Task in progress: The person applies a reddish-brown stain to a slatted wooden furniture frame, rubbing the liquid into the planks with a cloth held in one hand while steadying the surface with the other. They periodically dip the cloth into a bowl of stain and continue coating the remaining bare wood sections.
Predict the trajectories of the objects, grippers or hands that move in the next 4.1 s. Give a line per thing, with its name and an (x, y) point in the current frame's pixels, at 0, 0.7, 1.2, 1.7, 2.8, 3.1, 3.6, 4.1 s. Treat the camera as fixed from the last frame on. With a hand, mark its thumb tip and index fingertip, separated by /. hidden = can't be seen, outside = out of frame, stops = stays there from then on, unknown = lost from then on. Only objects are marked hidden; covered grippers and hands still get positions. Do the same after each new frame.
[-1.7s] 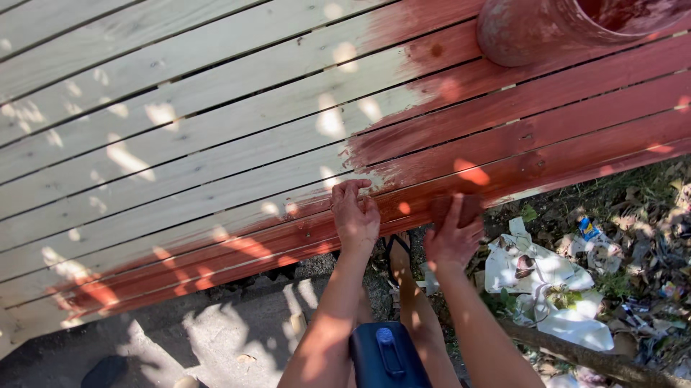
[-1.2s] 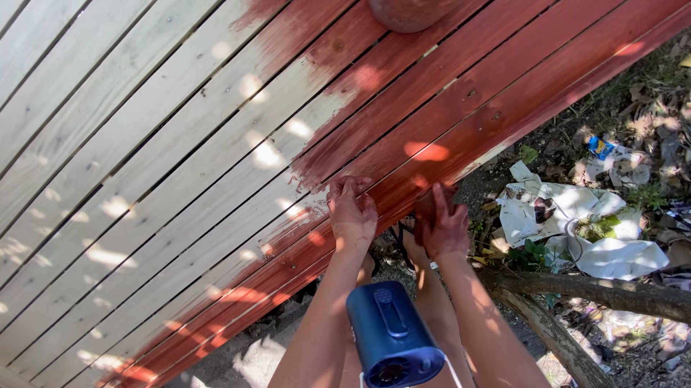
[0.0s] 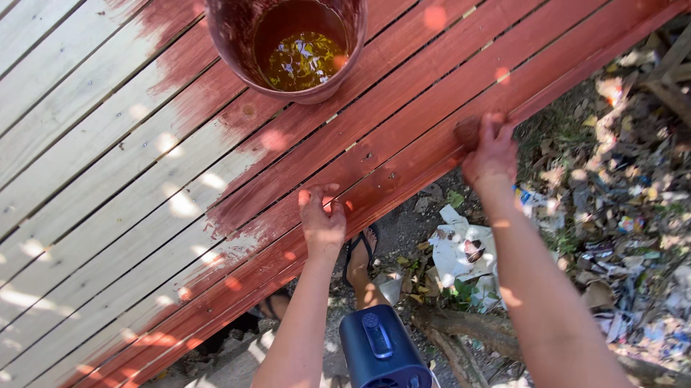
stain-soaked reddish-brown cloth: (475, 131) (269, 274) outside (192, 311) (113, 341) (111, 340) (260, 220) (358, 173)
left hand: (334, 203)/(333, 188) (196, 295)/(184, 286) outside (186, 356)/(160, 361) (149, 378)/(131, 382) outside (191, 314)/(165, 313) (212, 306)/(193, 302)
right hand: (472, 156)/(487, 112) (267, 301)/(275, 259) outside/(104, 370) (214, 312)/(181, 316) (128, 360)/(99, 353) (133, 349)/(101, 351) (276, 239)/(252, 228) (348, 186)/(350, 164)

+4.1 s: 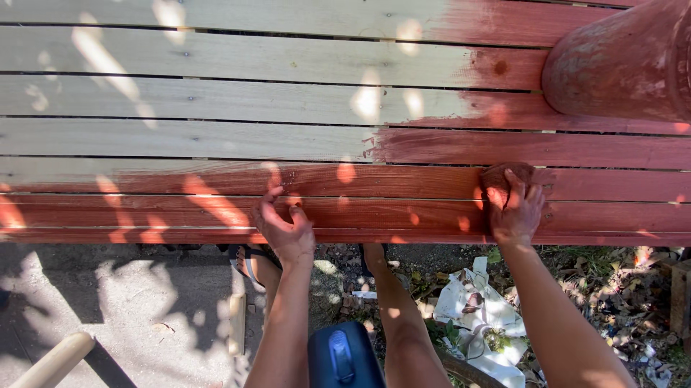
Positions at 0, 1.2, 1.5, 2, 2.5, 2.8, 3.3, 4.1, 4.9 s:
stain-soaked reddish-brown cloth: (507, 183) (354, 177) (274, 154) (315, 154) (337, 146) (254, 123) (399, 147) (127, 132) hidden
left hand: (292, 209)/(278, 192) (263, 196)/(216, 231) (267, 196)/(241, 237) (279, 191)/(246, 228) (277, 191)/(251, 223) (275, 191)/(256, 216) (271, 190)/(247, 220) (175, 221)/(148, 239) (131, 188)/(116, 192)
right hand: (485, 188)/(505, 171) (358, 198)/(346, 177) (295, 179)/(270, 170) (323, 182)/(303, 165) (349, 169)/(321, 156) (264, 151)/(244, 133) (403, 166)/(390, 147) (141, 154)/(121, 135) unknown

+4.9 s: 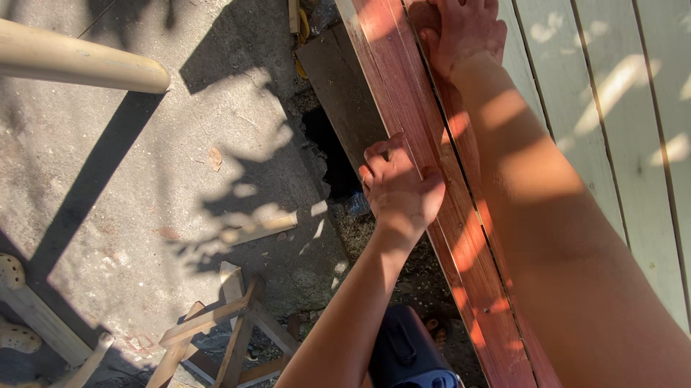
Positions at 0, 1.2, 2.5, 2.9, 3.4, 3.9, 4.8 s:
stain-soaked reddish-brown cloth: hidden outside hidden (515, 151) (569, 354) (564, 346) (514, 174)
left hand: (439, 176)/(415, 150) (462, 270)/(464, 241) (451, 172)/(446, 131) (451, 179)/(444, 134) (482, 242)/(454, 186) (496, 239)/(460, 194) (459, 199)/(439, 151)

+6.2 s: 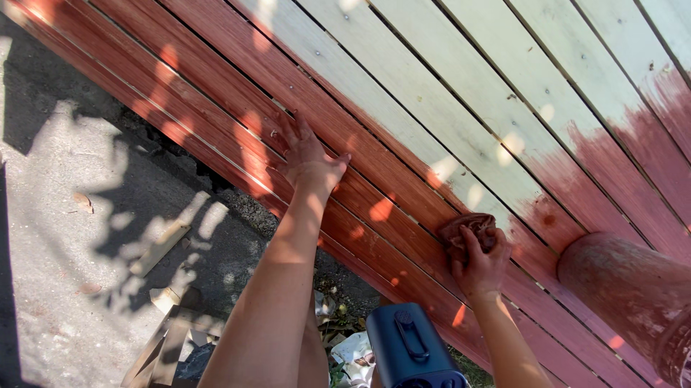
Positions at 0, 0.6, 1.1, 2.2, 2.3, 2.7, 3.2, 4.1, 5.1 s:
stain-soaked reddish-brown cloth: (469, 235) (520, 236) (484, 210) (495, 222) (496, 222) (481, 208) (457, 193) (520, 264) (537, 230)
left hand: (348, 157)/(292, 110) (347, 158)/(285, 113) (345, 159)/(287, 114) (338, 161)/(279, 114) (338, 161)/(279, 113) (339, 161)/(279, 115) (337, 165)/(277, 115) (373, 160)/(349, 102) (391, 161)/(362, 97)
right hand: (459, 252)/(463, 228) (503, 240)/(534, 225) (452, 208)/(466, 198) (448, 194)/(460, 176) (441, 195)/(453, 175) (461, 201)/(478, 187) (430, 200)/(461, 181) (512, 273)/(523, 256) (519, 231)/(549, 228)

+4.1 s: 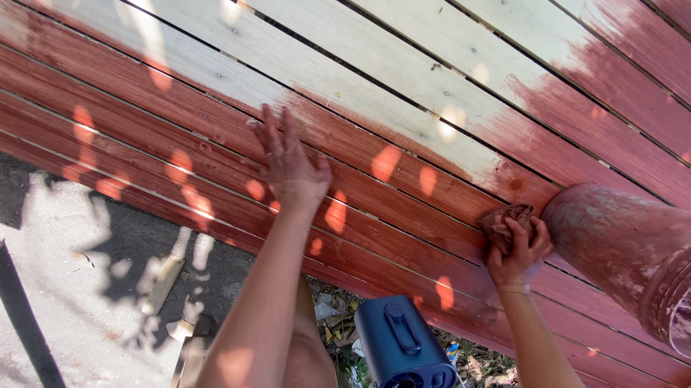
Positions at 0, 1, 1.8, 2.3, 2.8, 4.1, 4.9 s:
stain-soaked reddish-brown cloth: (507, 226) (519, 186) (492, 165) (372, 82) (481, 95) (406, 37) (406, 53)
left hand: (321, 156)/(277, 104) (341, 152)/(295, 94) (338, 154)/(291, 97) (338, 154)/(292, 98) (337, 153)/(293, 99) (329, 145)/(298, 101) (339, 31)/outside
right hand: (502, 237)/(508, 217) (500, 192)/(531, 182) (467, 171)/(502, 152) (370, 109)/(371, 72) (453, 108)/(486, 76) (389, 41)/(410, 27) (387, 63)/(412, 43)

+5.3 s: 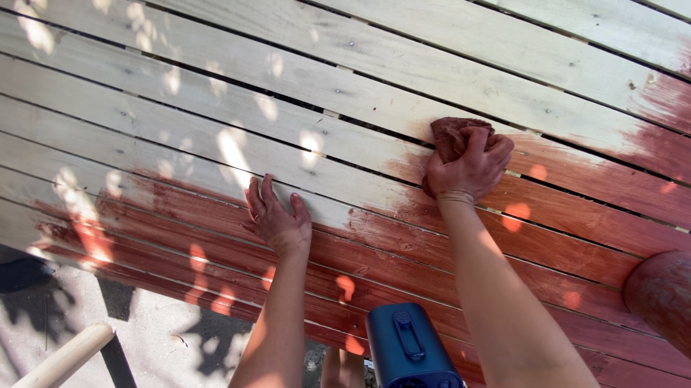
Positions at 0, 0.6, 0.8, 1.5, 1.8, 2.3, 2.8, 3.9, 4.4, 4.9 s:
stain-soaked reddish-brown cloth: (459, 140) (465, 132) (464, 132) (465, 133) (463, 134) (464, 134) (465, 132) hidden hidden (472, 126)
left hand: (299, 194)/(278, 172) (377, 203)/(383, 170) (378, 202)/(380, 166) (350, 181)/(343, 160) (362, 171)/(364, 143) (379, 191)/(409, 179) (345, 190)/(356, 150) unknown
right hand: (445, 148)/(464, 135) (454, 140)/(473, 126) (453, 138)/(472, 127) (454, 142)/(474, 126) (451, 143)/(472, 129) (451, 144)/(472, 128) (453, 141)/(476, 124) unknown

